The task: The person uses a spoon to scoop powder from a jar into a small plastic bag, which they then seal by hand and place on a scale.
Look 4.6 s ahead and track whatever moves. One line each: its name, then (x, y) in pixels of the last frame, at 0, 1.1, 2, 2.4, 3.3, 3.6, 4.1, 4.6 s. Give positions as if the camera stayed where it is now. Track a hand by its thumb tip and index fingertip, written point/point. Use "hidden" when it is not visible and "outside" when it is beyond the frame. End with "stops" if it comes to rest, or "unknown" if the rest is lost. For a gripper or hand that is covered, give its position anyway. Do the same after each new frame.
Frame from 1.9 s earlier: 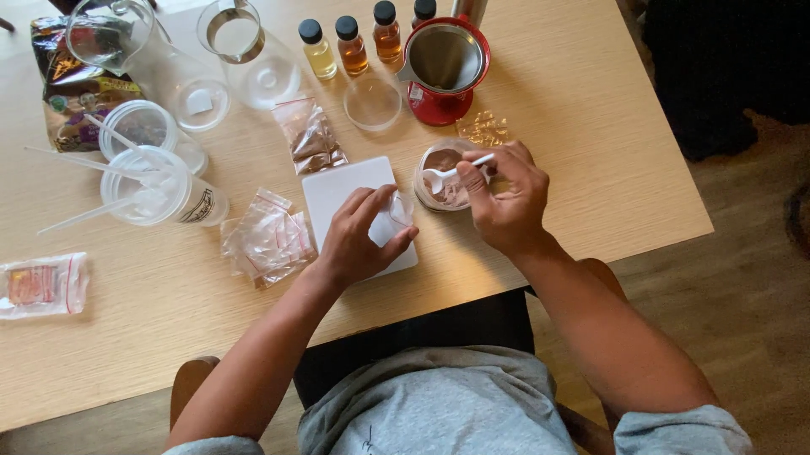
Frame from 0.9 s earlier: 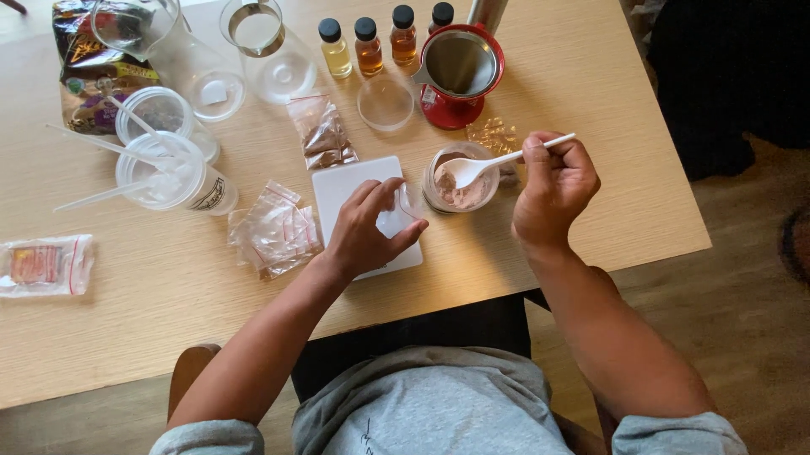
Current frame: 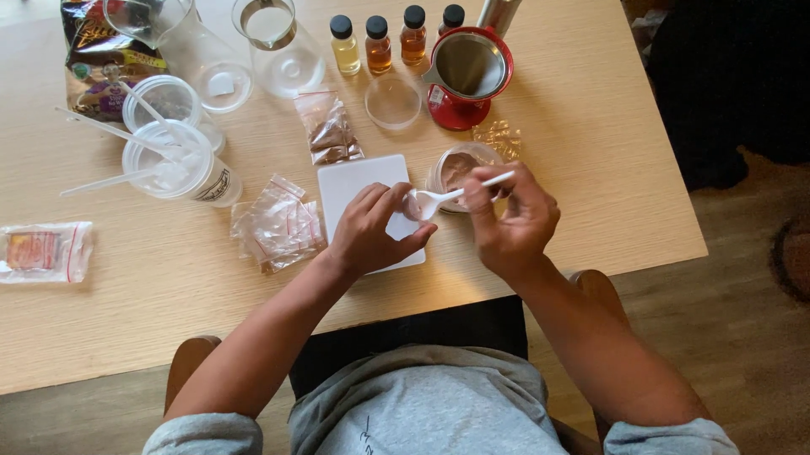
white plastic spoon: (458, 192) (489, 167) (496, 163) (500, 162) (505, 160) (488, 170) (451, 199) (461, 194)
right hand: (467, 179)/(475, 173) (499, 156)/(495, 147) (522, 138)/(515, 143) (535, 132)/(525, 141) (546, 131)/(534, 137) (519, 141)/(514, 146) (469, 186)/(464, 179) (487, 187)/(479, 174)

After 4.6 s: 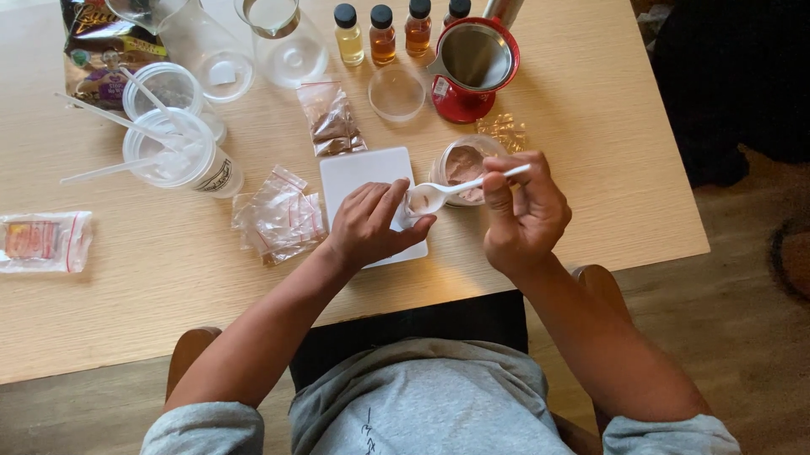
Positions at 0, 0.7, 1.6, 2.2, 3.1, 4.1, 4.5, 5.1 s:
white plastic spoon: (466, 186) (490, 163) stops
small clear zip bag: (413, 210) (392, 198) (378, 197) (368, 225) (369, 214) (374, 214) (371, 211) (358, 198)
left hand: (430, 214)/(411, 183) (410, 196)/(392, 168) (385, 205)/(366, 181) (361, 206)/(365, 208) (355, 197)/(365, 200) (361, 198)/(371, 198) (361, 192)/(369, 197) (343, 175)/(331, 150)
right hand: (493, 178)/(485, 166) (512, 139)/(528, 126) (386, 209)/(384, 168) (382, 208)/(373, 206) (385, 202)/(381, 201) (388, 196)/(385, 201) (381, 191)/(380, 198) (387, 202)/(383, 166)

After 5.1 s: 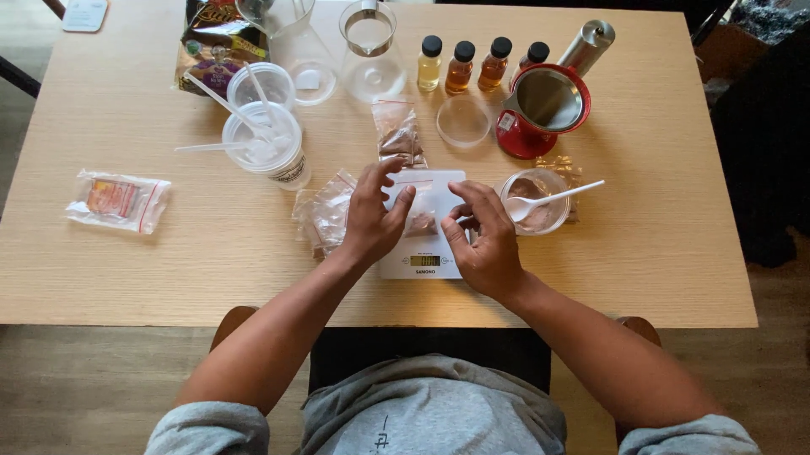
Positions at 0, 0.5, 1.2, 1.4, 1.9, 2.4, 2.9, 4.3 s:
small clear zip bag: (419, 209) (419, 209) (419, 209) (419, 209) (417, 215) (427, 212) (429, 212) (403, 216)
left hand: (408, 186)/(401, 161) (406, 192)/(408, 170) (412, 203)/(410, 168) (414, 206)/(411, 171) (402, 202)/(413, 178) (405, 190)/(415, 190) (431, 221)/(434, 218) (399, 187)/(409, 198)
right hand: (448, 218)/(451, 183) (455, 217)/(455, 194) (446, 221)/(439, 205) (445, 222)/(438, 207) (435, 233)/(423, 215) (441, 226)/(436, 207) (437, 227)/(435, 212) (412, 183)/(413, 192)

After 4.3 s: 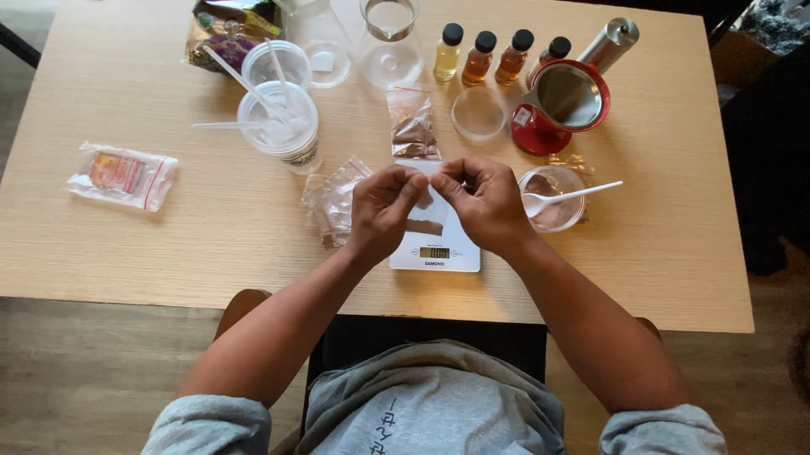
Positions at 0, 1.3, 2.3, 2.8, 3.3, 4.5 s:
small clear zip bag: (427, 206) (414, 145) (400, 140) hidden hidden (412, 129)
left hand: (420, 176)/(429, 188) (410, 161)/(415, 168) (400, 159)/(399, 129) (401, 153)/(404, 139) (403, 155)/(407, 142) (392, 162)/(389, 141)
right hand: (433, 172)/(433, 182) (412, 160)/(419, 169) (410, 135)/(403, 129) (400, 147)/(403, 130) (402, 155)/(403, 136) (413, 160)/(402, 135)

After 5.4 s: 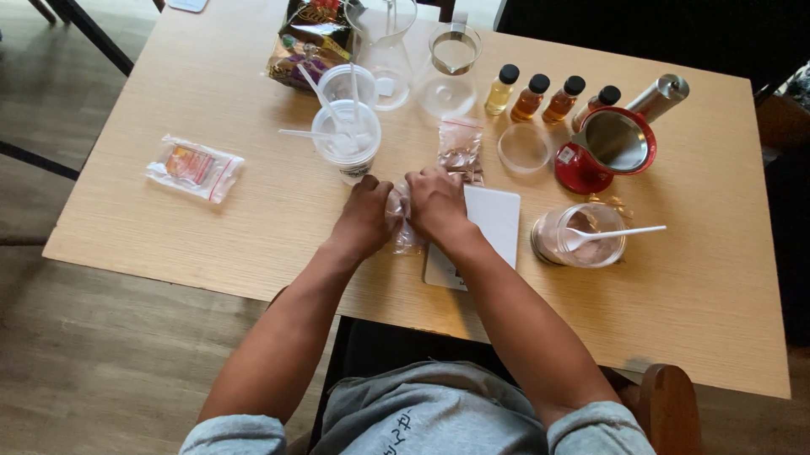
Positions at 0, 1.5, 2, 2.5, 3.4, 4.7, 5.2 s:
small clear zip bag: (399, 209) (488, 237) (492, 225) (487, 251) (495, 247) (489, 237) (549, 236)
left hand: (401, 220)/(391, 190) (486, 240)/(484, 232) (492, 241)/(499, 239) (483, 245)/(482, 247) (499, 263)/(509, 222) (502, 256)/(500, 213) (561, 257)/(561, 213)
right hand: (406, 199)/(408, 185) (501, 240)/(512, 225) (492, 246)/(496, 233) (495, 243)/(502, 229) (504, 245)/(515, 230) (537, 230)/(540, 217) (660, 225)/(735, 214)

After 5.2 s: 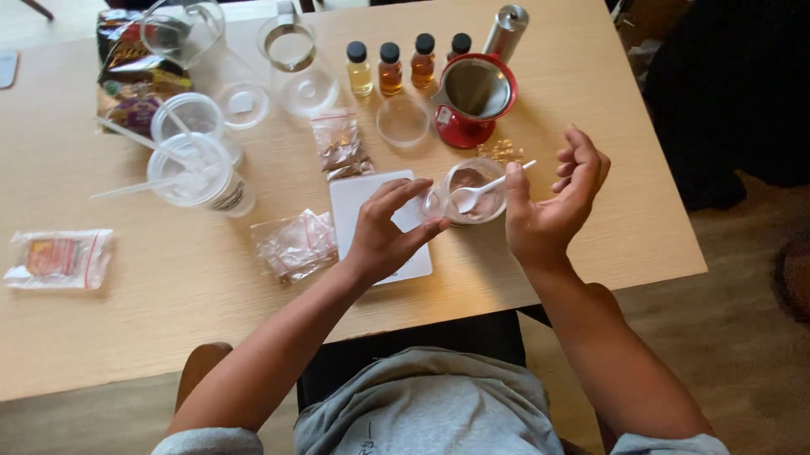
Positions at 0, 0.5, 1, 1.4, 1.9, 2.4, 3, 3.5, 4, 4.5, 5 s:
white plastic spoon: (490, 186) (482, 191) (484, 185) (472, 192) (482, 186) (486, 191) (486, 188) (502, 178) (526, 174) (506, 185) (464, 213)
small clear zip bag: (427, 206) (438, 204) (443, 221) (441, 218) (441, 220) (441, 220) (435, 217) (432, 214) (432, 216) (435, 219) (425, 223)
left hand: (444, 222)/(430, 180) (452, 223)/(443, 175) (452, 240)/(459, 200) (452, 234)/(457, 201) (452, 237)/(456, 201) (452, 237)/(455, 201) (444, 232)/(437, 199) (441, 227)/(432, 194) stops
right hand: (513, 163)/(568, 132) (488, 176)/(490, 174) (469, 201)/(468, 195) (469, 202)/(467, 195) (483, 190)/(485, 184) (500, 184)/(500, 182) (493, 179)/(496, 179) (524, 161)/(526, 162) (565, 154)/(561, 153) (540, 163)/(538, 165) (478, 206)/(481, 195)

